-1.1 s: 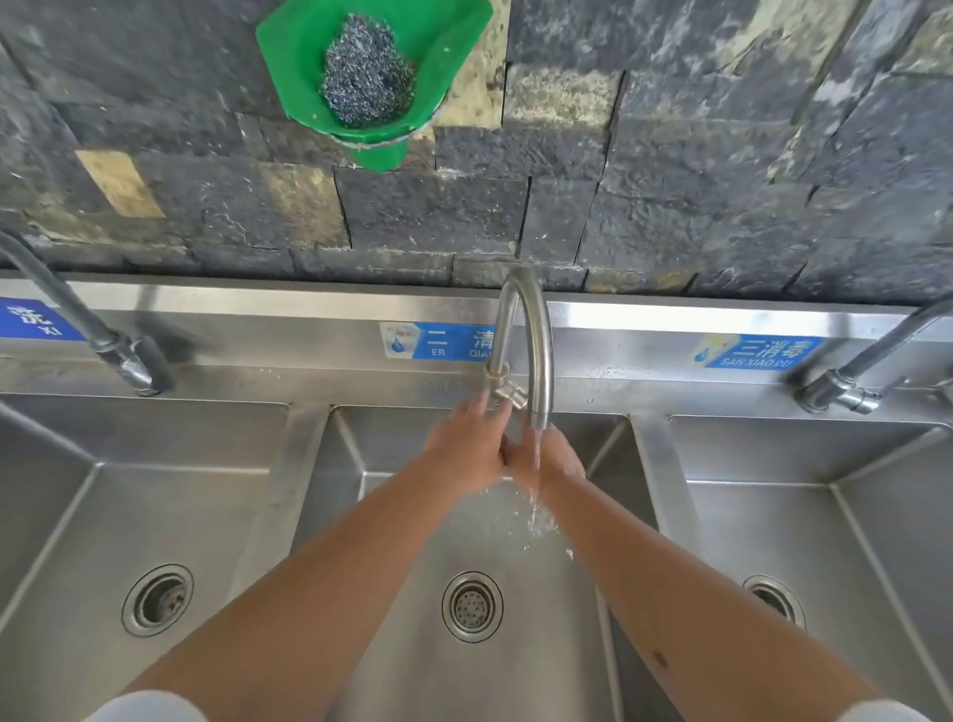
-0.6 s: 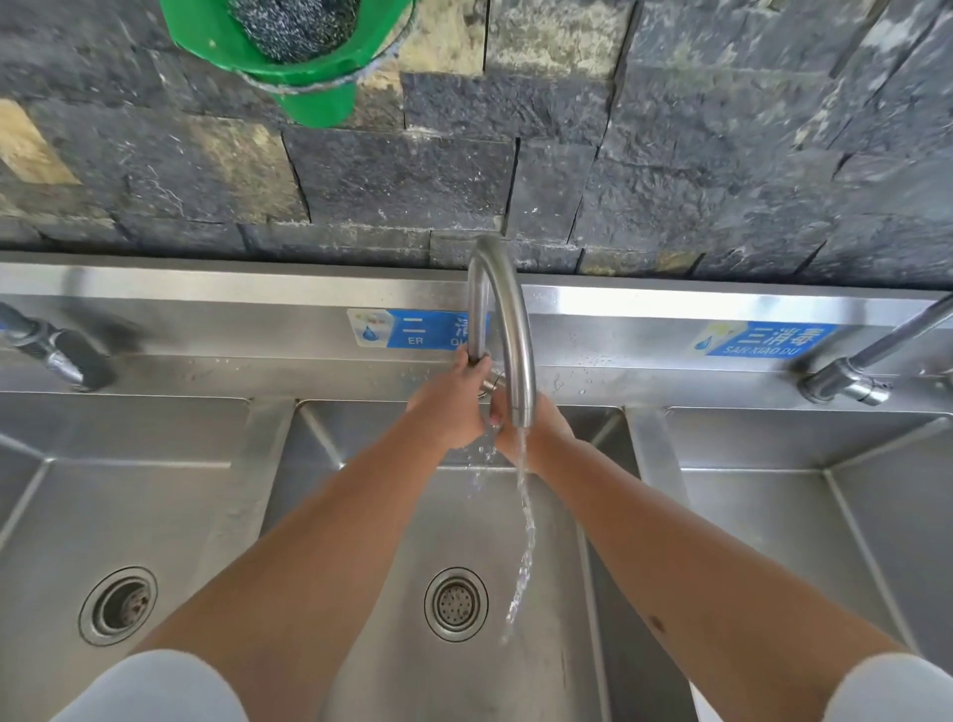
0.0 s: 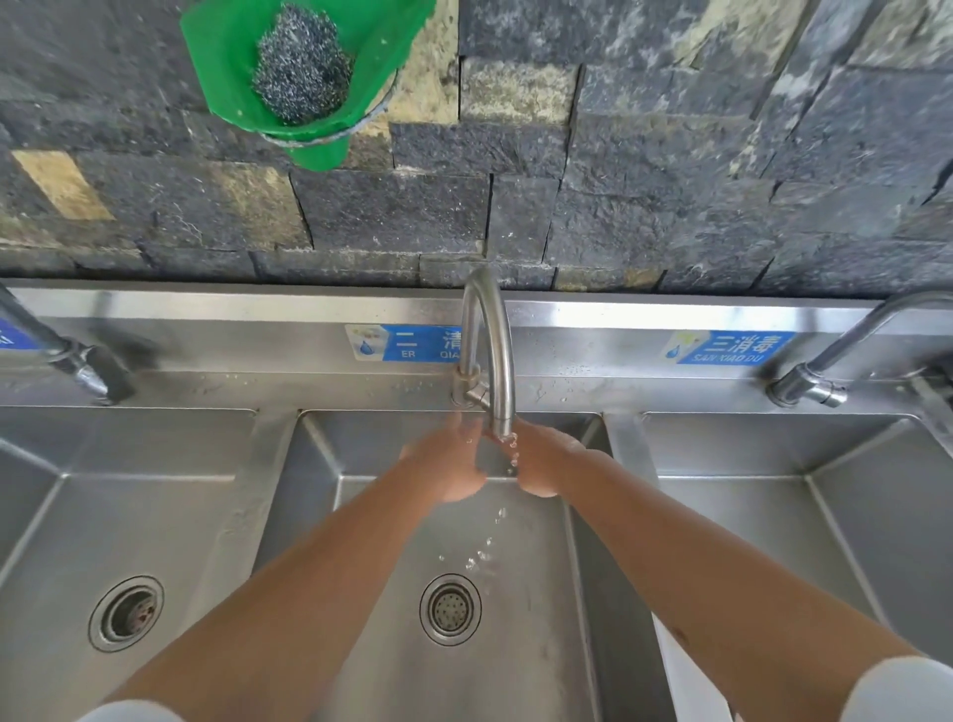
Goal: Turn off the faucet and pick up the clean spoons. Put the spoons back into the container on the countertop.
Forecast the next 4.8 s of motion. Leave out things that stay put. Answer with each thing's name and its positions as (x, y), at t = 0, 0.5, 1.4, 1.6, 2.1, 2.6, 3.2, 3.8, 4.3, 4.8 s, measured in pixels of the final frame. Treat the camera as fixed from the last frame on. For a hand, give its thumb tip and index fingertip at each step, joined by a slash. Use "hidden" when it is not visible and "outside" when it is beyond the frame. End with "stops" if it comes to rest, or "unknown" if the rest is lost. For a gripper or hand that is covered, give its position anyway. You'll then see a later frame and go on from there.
dark brown long-handled spoon: hidden (707, 632) (707, 632) (707, 632) (707, 632) (698, 644) (770, 640) (817, 640) (815, 700) outside
dark brown long-handled spoon: hidden (752, 685) (752, 685) (752, 685) (752, 685) (747, 686) (826, 664) (950, 692) outside outside
left hand: (477, 471)/(478, 429) (485, 630)/(482, 545) (666, 692)/(640, 628) (759, 672)/(735, 636) (758, 661)/(756, 675) (704, 632)/(691, 626) (768, 614)/(776, 619) (826, 625)/(825, 616) (819, 680)/(820, 686) outside
right hand: (528, 463)/(492, 424) (504, 642)/(500, 553) (692, 689)/(681, 651) (790, 696)/(779, 678) (799, 682)/(785, 682) (741, 670)/(742, 671) (810, 638)/(817, 653) (919, 665)/(907, 653) (918, 714)/outside outside

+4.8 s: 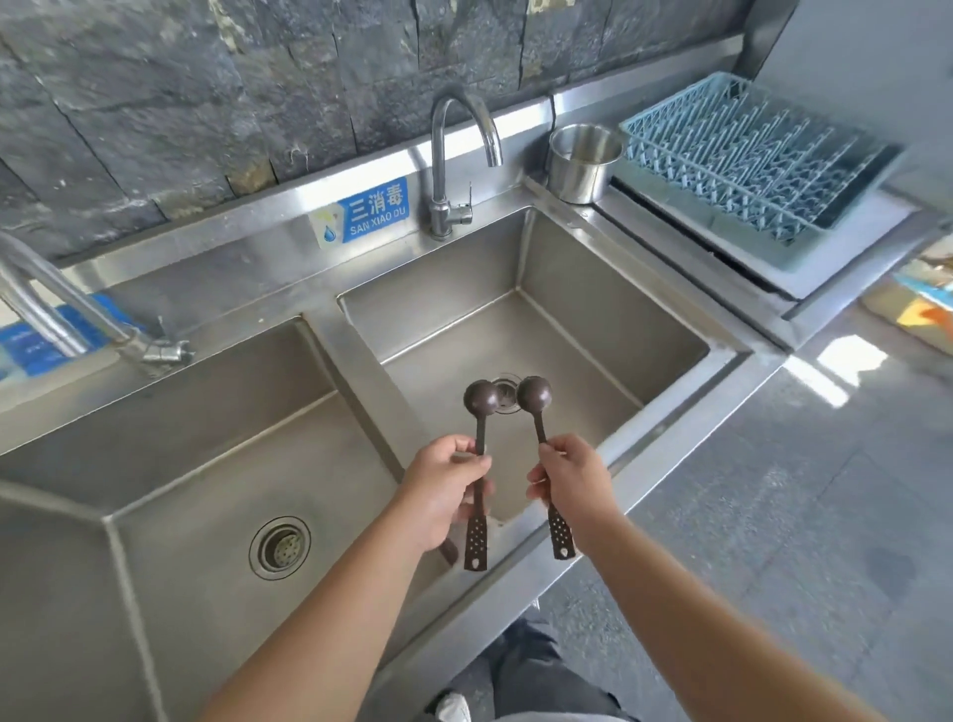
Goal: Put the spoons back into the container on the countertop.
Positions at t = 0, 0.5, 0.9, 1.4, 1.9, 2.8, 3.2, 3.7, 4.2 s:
dark brown long-handled spoon: (478, 475) (653, 695) outside hidden hidden hidden hidden hidden hidden
dark brown long-handled spoon: (548, 467) outside outside hidden hidden hidden hidden hidden hidden
left hand: (488, 462)/(485, 457) (669, 672)/(667, 671) outside unknown
right hand: (545, 452)/(536, 458) (745, 715)/outside outside unknown

